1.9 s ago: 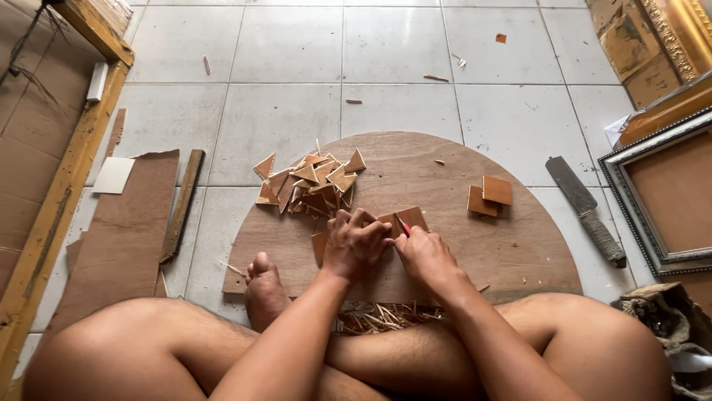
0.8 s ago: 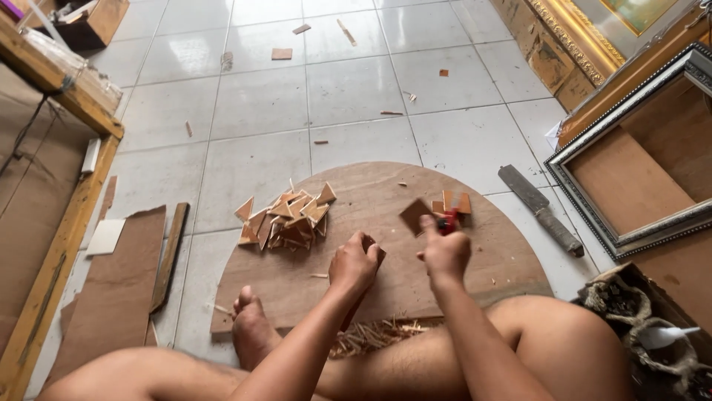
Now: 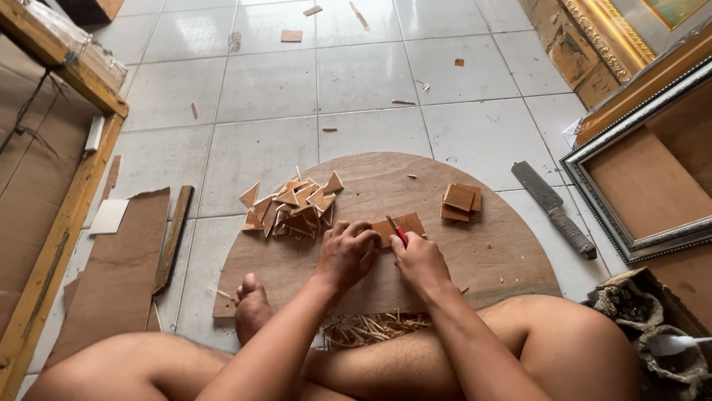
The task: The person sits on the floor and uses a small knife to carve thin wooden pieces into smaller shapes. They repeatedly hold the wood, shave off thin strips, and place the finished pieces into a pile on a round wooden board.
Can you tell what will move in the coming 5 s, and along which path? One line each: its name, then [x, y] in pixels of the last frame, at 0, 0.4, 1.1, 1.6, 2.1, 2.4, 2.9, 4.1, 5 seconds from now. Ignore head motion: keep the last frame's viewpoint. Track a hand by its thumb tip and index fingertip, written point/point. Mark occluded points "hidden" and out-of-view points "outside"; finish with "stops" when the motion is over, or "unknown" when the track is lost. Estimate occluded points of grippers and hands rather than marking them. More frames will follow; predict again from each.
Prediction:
red utility knife: [400, 235] [400, 233] [422, 266] [439, 228] [481, 221] [447, 219] [429, 229] [396, 236] [413, 274]
thin brown plywood piece: [382, 233] [381, 231] [384, 244] [381, 266] [386, 219] [379, 237] [385, 231] [386, 232] [385, 237]
small plywood square: hidden hidden hidden [414, 229] [457, 200] stops
left hand: [376, 252]/[376, 240] [381, 249]/[372, 243] [384, 259]/[375, 229] [379, 240]/[377, 239] [380, 204]/[379, 193] [373, 250]/[358, 246] [367, 236]/[381, 217] [378, 252]/[374, 239] [382, 254]/[372, 233]
right hand: [389, 239]/[396, 248] [391, 240]/[405, 249] [406, 271]/[420, 275] [419, 230]/[427, 231] [461, 212]/[465, 210] [424, 217]/[427, 218] [416, 228]/[417, 229] [388, 242]/[402, 252] [402, 281]/[417, 292]

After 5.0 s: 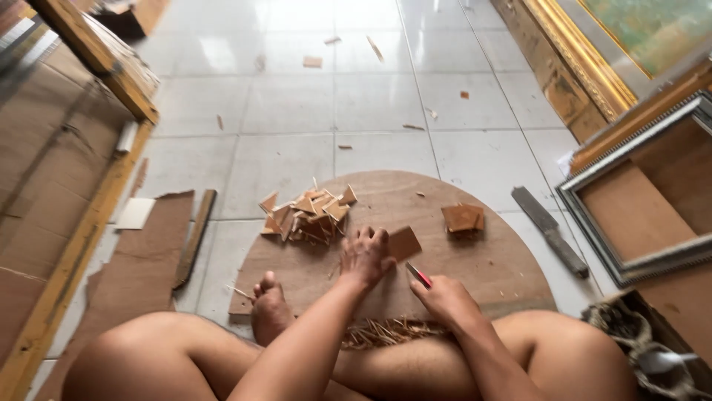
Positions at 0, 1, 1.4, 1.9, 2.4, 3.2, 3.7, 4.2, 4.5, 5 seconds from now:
red utility knife: [422, 278] [414, 256] [434, 236] [442, 236] [405, 239] [403, 251] [415, 272] [415, 232] [404, 235] [400, 234]
thin brown plywood piece: [396, 245] [384, 272] [378, 256] [389, 242] [394, 241] [398, 241] [397, 244] [395, 237] stops
small plywood square: hidden hidden [415, 248] [444, 214] stops
left hand: [392, 261]/[384, 241] [378, 282]/[387, 272] [382, 252]/[384, 245] [370, 245]/[375, 220] [386, 251]/[385, 252] [392, 251]/[383, 245] [390, 251]/[386, 244] [391, 237]/[390, 225] [391, 248]/[388, 244] [393, 246]/[387, 241]
right hand: [412, 283]/[424, 296] [392, 267]/[401, 253] [417, 241]/[422, 243] [423, 237]/[431, 236] [398, 248]/[409, 257] [399, 261]/[409, 269] [414, 281]/[422, 289] [405, 236]/[408, 247] [397, 243]/[405, 251] [398, 243]/[409, 249]

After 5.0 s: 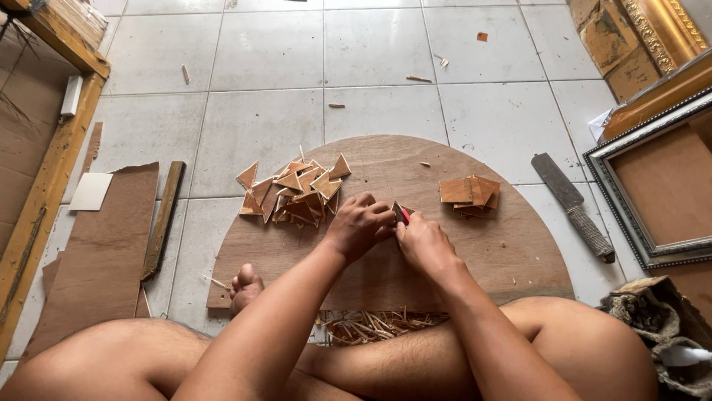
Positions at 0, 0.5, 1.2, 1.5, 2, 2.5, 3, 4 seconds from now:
red utility knife: [403, 215] [424, 256] [412, 237] [442, 237] [421, 246] [392, 259] [393, 261] [419, 240]
thin brown plywood piece: [399, 216] [404, 219] [384, 260] [375, 241] [383, 258] [367, 242] [363, 247] [387, 247]
small plywood triangle: hidden hidden [395, 259] [427, 256] stops
left hand: [394, 229]/[387, 224] [398, 224]/[388, 218] [376, 255]/[378, 247] [371, 240]/[368, 234] [382, 265]/[394, 245] [375, 245]/[371, 241] [366, 249]/[369, 248] [390, 237]/[386, 250]
right hand: [400, 226]/[412, 231] [422, 270]/[428, 274] [394, 253]/[395, 237] [431, 253]/[430, 235] [393, 261]/[401, 248] [382, 270]/[398, 274] [386, 272]/[407, 277] [400, 240]/[399, 243]

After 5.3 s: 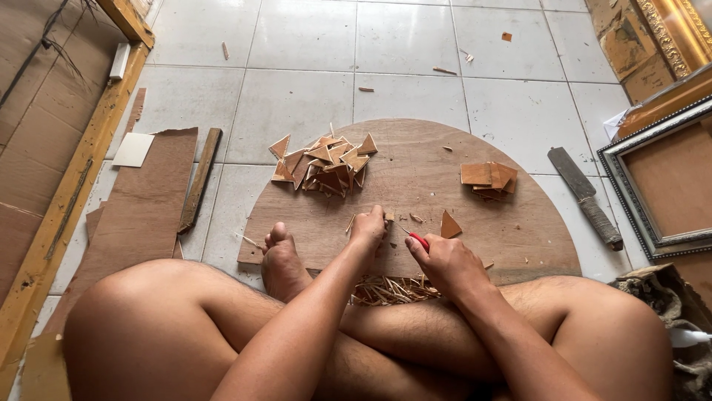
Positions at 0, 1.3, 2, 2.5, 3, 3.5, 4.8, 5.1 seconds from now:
red utility knife: [418, 239] [414, 237] [419, 240] [416, 235] [416, 232] [443, 212] [458, 212] [450, 207]
thin brown plywood piece: [387, 219] [387, 218] [390, 217] [392, 220] [395, 222] [409, 222] [414, 208] [413, 218]
left hand: [383, 213]/[388, 224] [382, 214]/[389, 224] [387, 214]/[391, 229] [388, 215]/[392, 229] [389, 219]/[392, 233] [412, 213]/[405, 231] [418, 207]/[417, 205] [420, 228]/[426, 219]
right hand: [409, 238]/[424, 260] [405, 235]/[421, 255] [410, 240]/[425, 263] [407, 233]/[421, 256] [409, 233]/[424, 254] [419, 221]/[422, 222] [438, 206]/[441, 212] [420, 206]/[422, 207]

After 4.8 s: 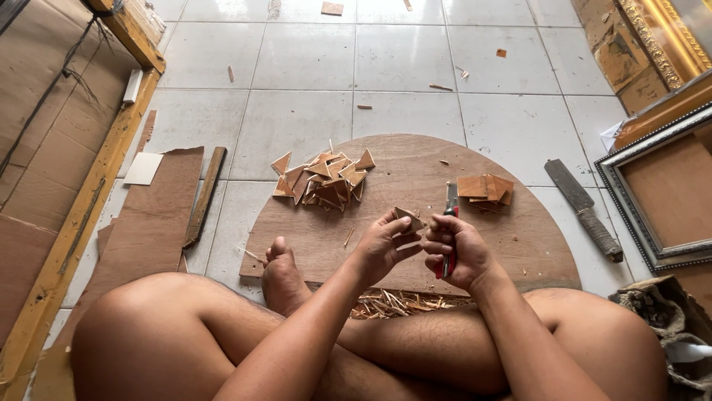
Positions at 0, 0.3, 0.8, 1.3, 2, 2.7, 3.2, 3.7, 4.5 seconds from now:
red utility knife: [451, 224] [443, 219] [429, 226] [403, 239] [412, 249] [412, 252] [407, 251] [399, 241] [456, 229]
thin brown plywood piece: [408, 221] [407, 230] [395, 223] [372, 220] [379, 233] [377, 229] [377, 229] [376, 229] [370, 188]
left hand: [413, 220]/[411, 218] [415, 240]/[421, 231] [404, 228]/[401, 225] [373, 203]/[372, 217] [376, 218]/[379, 232] [371, 224]/[379, 232] [371, 224]/[379, 232] [373, 224]/[381, 233] [356, 185]/[376, 204]
right hand: [432, 218]/[434, 224] [413, 219]/[416, 220] [407, 226]/[414, 236] [405, 235]/[402, 266] [403, 245]/[406, 265] [401, 250]/[412, 267] [394, 247]/[411, 271] [392, 240]/[402, 257] [425, 232]/[443, 234]

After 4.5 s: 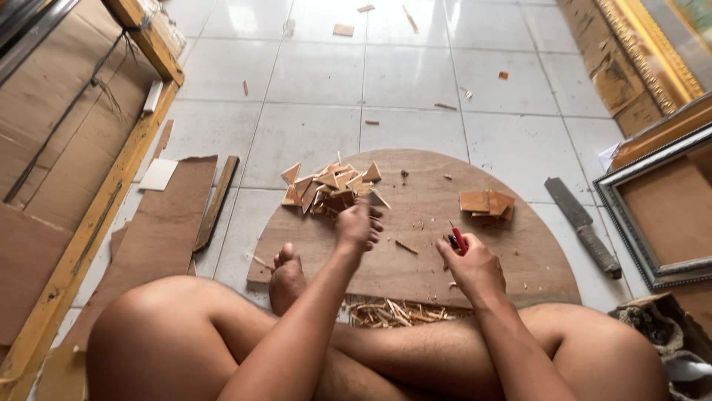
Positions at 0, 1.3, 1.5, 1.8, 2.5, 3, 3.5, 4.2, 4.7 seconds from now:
red utility knife: [458, 241] [485, 231] [464, 233] [438, 234] [434, 235] [416, 259] [419, 259] [418, 259] [412, 255]
small plywood triangle: hidden [458, 233] [440, 231] [413, 237] [393, 239] stops
left hand: [363, 196]/[381, 215] [464, 310]/[473, 317] [420, 239]/[420, 248] [415, 246]/[413, 248] [397, 229]/[404, 246] [384, 232]/[390, 244] [385, 236]/[390, 244] stops
right hand: [428, 242]/[445, 246] [465, 226]/[468, 232] [447, 229]/[450, 228] [419, 244]/[423, 243] [408, 240]/[418, 246] [411, 254]/[416, 270] [413, 254]/[421, 272] [412, 254]/[422, 278] [404, 250]/[417, 271]

